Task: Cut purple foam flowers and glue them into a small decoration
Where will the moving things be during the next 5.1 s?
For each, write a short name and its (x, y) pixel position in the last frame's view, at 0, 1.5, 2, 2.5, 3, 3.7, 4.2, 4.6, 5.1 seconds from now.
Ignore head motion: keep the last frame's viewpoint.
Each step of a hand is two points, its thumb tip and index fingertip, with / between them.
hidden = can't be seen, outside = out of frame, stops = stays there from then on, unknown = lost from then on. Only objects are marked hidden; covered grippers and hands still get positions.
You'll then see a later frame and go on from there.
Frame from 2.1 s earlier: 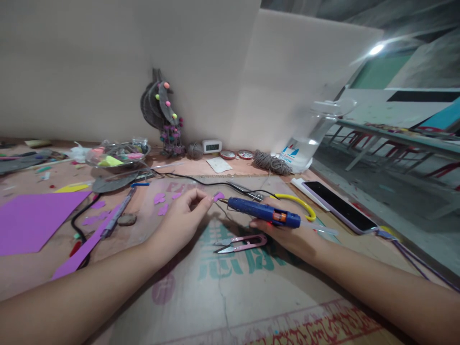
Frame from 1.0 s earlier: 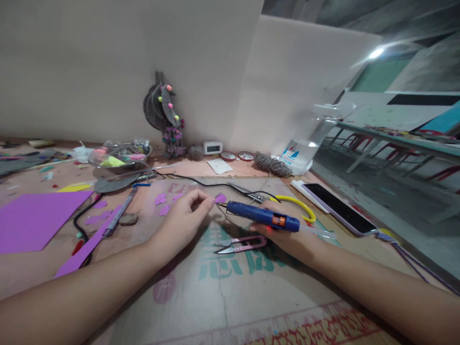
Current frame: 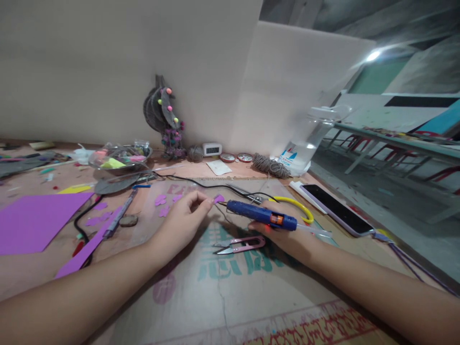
blue hot glue gun: (260, 215) (235, 157) stops
purple foam flower with twine: (218, 198) (219, 197) (218, 197) (218, 198) (221, 201) (222, 206) stops
left hand: (213, 199)/(209, 209) (213, 197)/(210, 208) (213, 197)/(210, 207) (212, 197)/(210, 207) (214, 200)/(213, 210) (218, 205)/(215, 214) stops
right hand: (250, 221)/(262, 225) (234, 159)/(236, 155) (236, 180)/(245, 186) (225, 215)/(223, 201) (229, 206)/(229, 211) (228, 207)/(229, 209) (226, 209)/(228, 203) (226, 208)/(225, 204) (229, 206)/(228, 211)

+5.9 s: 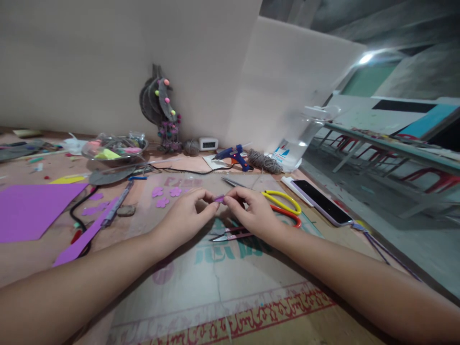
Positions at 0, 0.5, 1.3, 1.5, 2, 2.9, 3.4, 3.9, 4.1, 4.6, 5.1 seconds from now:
left hand: (217, 204)/(216, 207) (216, 206)/(217, 207) (218, 197)/(216, 206) (216, 196)/(214, 206) (216, 196)/(214, 205) (216, 198)/(215, 208) (217, 203)/(217, 206) (218, 207)/(217, 213) (219, 210)/(219, 211) (208, 189)/(209, 189) (211, 194)/(209, 204)
right hand: (224, 198)/(226, 206) (225, 199)/(225, 206) (225, 198)/(224, 199) (226, 201)/(224, 193) (227, 199)/(223, 197) (225, 197)/(223, 199) (226, 195)/(227, 203) (224, 198)/(225, 206) stops

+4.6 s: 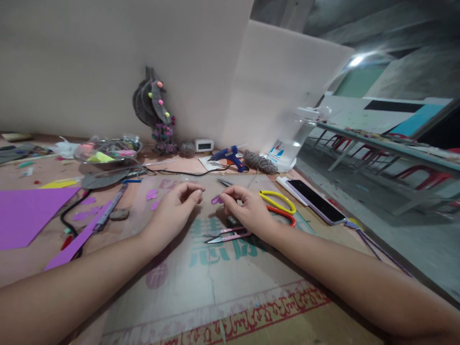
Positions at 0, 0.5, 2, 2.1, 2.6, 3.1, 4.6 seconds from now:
purple foam flower with twine: (216, 199) (215, 202) (211, 196) (209, 192) (215, 197) (213, 194) (210, 192)
left hand: (202, 191)/(204, 191) (206, 195)/(204, 205) (208, 196)/(207, 204) (205, 193)/(204, 200) (212, 199)/(210, 205) (212, 198)/(206, 206) (210, 194)/(206, 202)
right hand: (220, 195)/(218, 202) (219, 198)/(217, 204) (228, 190)/(225, 187) (224, 194)/(226, 200) (215, 203)/(215, 205) (214, 203)/(215, 203) (234, 180)/(238, 190)

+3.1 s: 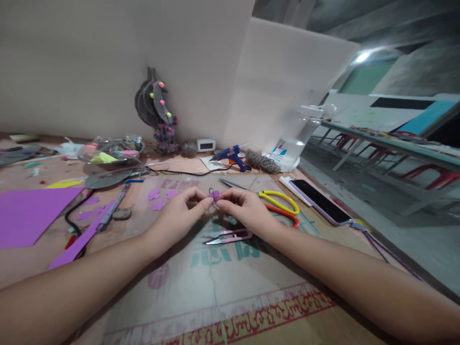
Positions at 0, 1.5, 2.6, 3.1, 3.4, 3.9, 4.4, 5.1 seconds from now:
right hand: (216, 203)/(217, 203) (236, 180)/(241, 190) unknown

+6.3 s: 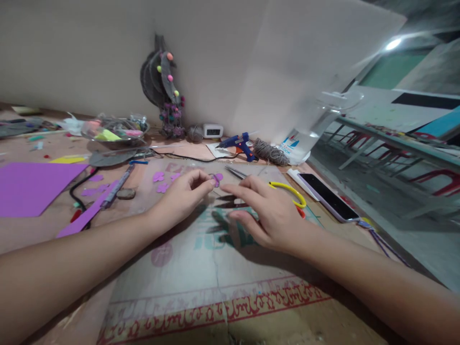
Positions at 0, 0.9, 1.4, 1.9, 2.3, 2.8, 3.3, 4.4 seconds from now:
pink thread snips: (231, 203) (231, 190) (230, 190) (230, 190) (227, 194) (227, 196) (223, 209) (230, 191)
right hand: (232, 209)/(221, 190) (232, 196)/(229, 183) (231, 196)/(228, 185) (233, 194)/(228, 183) (232, 198)/(225, 191) (231, 199)/(224, 192) (227, 212)/(220, 204) (234, 194)/(229, 187)

